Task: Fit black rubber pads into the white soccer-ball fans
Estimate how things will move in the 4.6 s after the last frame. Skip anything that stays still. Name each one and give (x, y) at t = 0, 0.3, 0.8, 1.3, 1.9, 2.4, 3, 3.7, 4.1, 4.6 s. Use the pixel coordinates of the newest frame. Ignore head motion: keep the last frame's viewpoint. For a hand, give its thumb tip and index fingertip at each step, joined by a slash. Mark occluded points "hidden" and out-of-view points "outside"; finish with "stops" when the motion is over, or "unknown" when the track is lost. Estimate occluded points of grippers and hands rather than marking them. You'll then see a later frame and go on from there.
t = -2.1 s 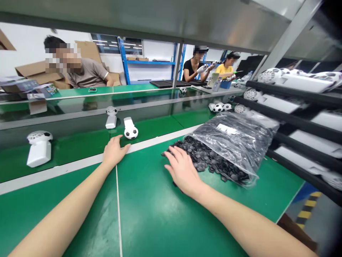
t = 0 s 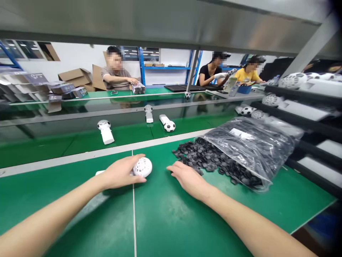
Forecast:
white soccer-ball fan: (138, 169) (150, 168) (155, 169) (156, 168) (159, 169) (155, 167) (154, 167) (156, 166) (154, 164) (153, 163)
black rubber pad: hidden hidden (166, 171) (162, 174) (161, 176) (155, 174) (154, 176) (153, 174) (149, 171) hidden
black rubber pad: hidden hidden hidden hidden hidden hidden (164, 174) (164, 173) (159, 172) (154, 176)
left hand: (144, 180)/(144, 157) (160, 173)/(152, 156) (165, 180)/(162, 155) (164, 176)/(163, 158) (154, 175)/(162, 157) (148, 172)/(165, 159) (168, 182)/(163, 162) (167, 177)/(163, 163) (163, 178)/(161, 159) (160, 180)/(163, 162)
right hand: (174, 173)/(167, 170) (174, 168)/(169, 167) (168, 172)/(166, 172) (164, 174)/(164, 160) (179, 154)/(179, 153) (180, 156)/(174, 152) (167, 174)/(166, 174) (164, 174)/(164, 163) (180, 156)/(180, 155) (178, 161)/(176, 158)

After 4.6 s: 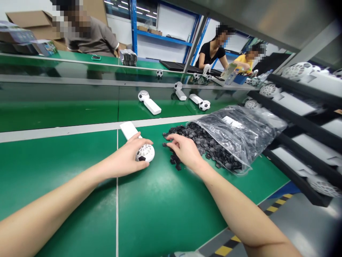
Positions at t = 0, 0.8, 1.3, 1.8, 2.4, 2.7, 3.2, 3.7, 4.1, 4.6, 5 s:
white soccer-ball fan: (141, 146) (142, 146) (146, 150) (145, 149) (145, 149) (145, 149) (144, 142) (147, 146) (148, 147) (149, 150) (150, 150)
black rubber pad: hidden hidden (157, 149) (149, 163) (149, 162) (149, 161) hidden hidden hidden hidden hidden
left hand: (148, 163)/(152, 145) (149, 163)/(152, 148) (143, 169)/(154, 151) (153, 169)/(156, 153) (151, 165)/(156, 152) (149, 164)/(157, 148) (146, 159)/(148, 146) (139, 163)/(148, 150) (143, 164)/(148, 150) (143, 167)/(149, 154) (144, 167)/(149, 153)
right hand: (168, 145)/(167, 141) (164, 146)/(162, 145) (162, 149)/(157, 149) (152, 162)/(152, 162) (150, 161)/(154, 162) (156, 152)/(158, 154) (168, 152)/(166, 151) (169, 148)/(167, 150) (166, 156)/(162, 158) (156, 159)/(152, 159) (149, 162)/(146, 164)

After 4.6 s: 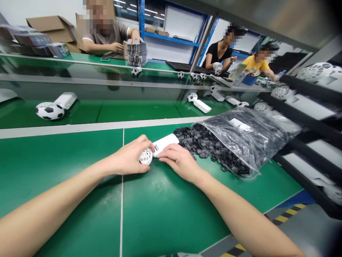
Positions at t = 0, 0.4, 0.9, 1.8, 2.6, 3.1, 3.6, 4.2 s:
white soccer-ball fan: (154, 150) (155, 150) (155, 149) (148, 147) (112, 108) stops
white soccer-ball fan: hidden (11, 98) (11, 98) (11, 98) (11, 98) (40, 96) (99, 140) (145, 152)
left hand: (148, 166)/(154, 153) (149, 166)/(154, 153) (150, 163)/(154, 152) (146, 153)/(146, 143) (99, 92)/(96, 87) (54, 107)/(50, 100) (103, 154)/(107, 138) (153, 163)/(149, 141)
right hand: (161, 159)/(157, 159) (154, 161)/(151, 163) (153, 160)/(152, 161) (160, 149)/(162, 148) (177, 147)/(174, 145) (175, 145)/(174, 146) (175, 143)/(171, 143) (175, 146)/(172, 144)

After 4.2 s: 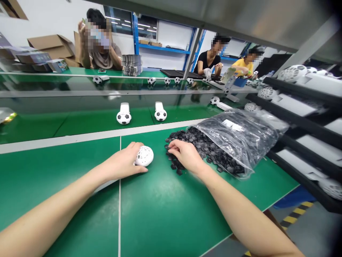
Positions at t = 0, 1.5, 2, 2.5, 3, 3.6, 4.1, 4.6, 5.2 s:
black rubber pad: hidden (149, 165) (148, 164) (146, 168) (140, 163) (139, 161) (138, 163) (139, 163) hidden
left hand: (149, 169)/(146, 148) (152, 167)/(150, 147) (151, 167)/(151, 149) (139, 166)/(152, 150) (132, 157)/(153, 149) (132, 156)/(152, 149) (149, 175)/(153, 149) (153, 173)/(152, 152) (152, 174)/(154, 154)
right hand: (171, 151)/(168, 149) (151, 165)/(154, 167) (151, 166)/(154, 153) (169, 144)/(168, 145) (169, 149)/(169, 148) (167, 149)/(163, 148) (158, 160)/(157, 160) (151, 167)/(153, 162) (168, 146)/(168, 146)

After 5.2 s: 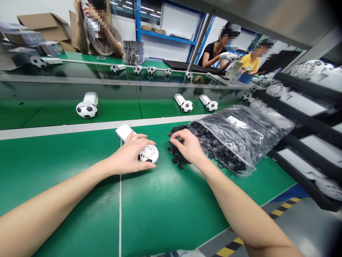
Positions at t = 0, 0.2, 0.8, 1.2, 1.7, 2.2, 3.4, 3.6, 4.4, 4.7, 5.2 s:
white soccer-ball fan: (143, 148) (144, 149) (146, 148) (147, 148) (147, 149) (147, 148) (147, 148) (145, 143) (149, 145) (151, 146) (150, 148)
black rubber pad: hidden hidden hidden hidden (158, 156) (152, 162) (150, 161) (145, 156) hidden hidden hidden
left hand: (154, 167)/(155, 147) (153, 166)/(155, 146) (150, 167)/(156, 151) (148, 166)/(158, 149) (147, 168)/(158, 150) (149, 167)/(158, 149) (149, 165)/(155, 153) (146, 162)/(151, 147) (145, 164)/(150, 151) (145, 163)/(151, 151) (148, 167)/(149, 153)
right hand: (170, 140)/(170, 140) (168, 150)/(168, 147) (173, 147)/(169, 145) (168, 153)/(166, 153) (162, 156)/(156, 155) (155, 163)/(153, 162) (159, 147)/(162, 148) (172, 140)/(170, 140) (179, 137)/(173, 136) (179, 136)/(176, 133) (175, 146)/(175, 146)

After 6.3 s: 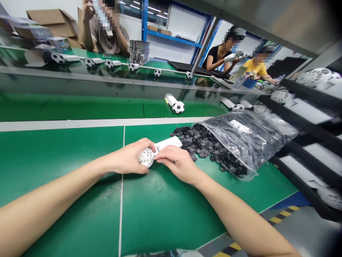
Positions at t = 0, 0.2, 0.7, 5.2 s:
right hand: (159, 160)/(154, 160) (158, 162)/(151, 164) (153, 162)/(154, 163) (179, 141)/(175, 141)

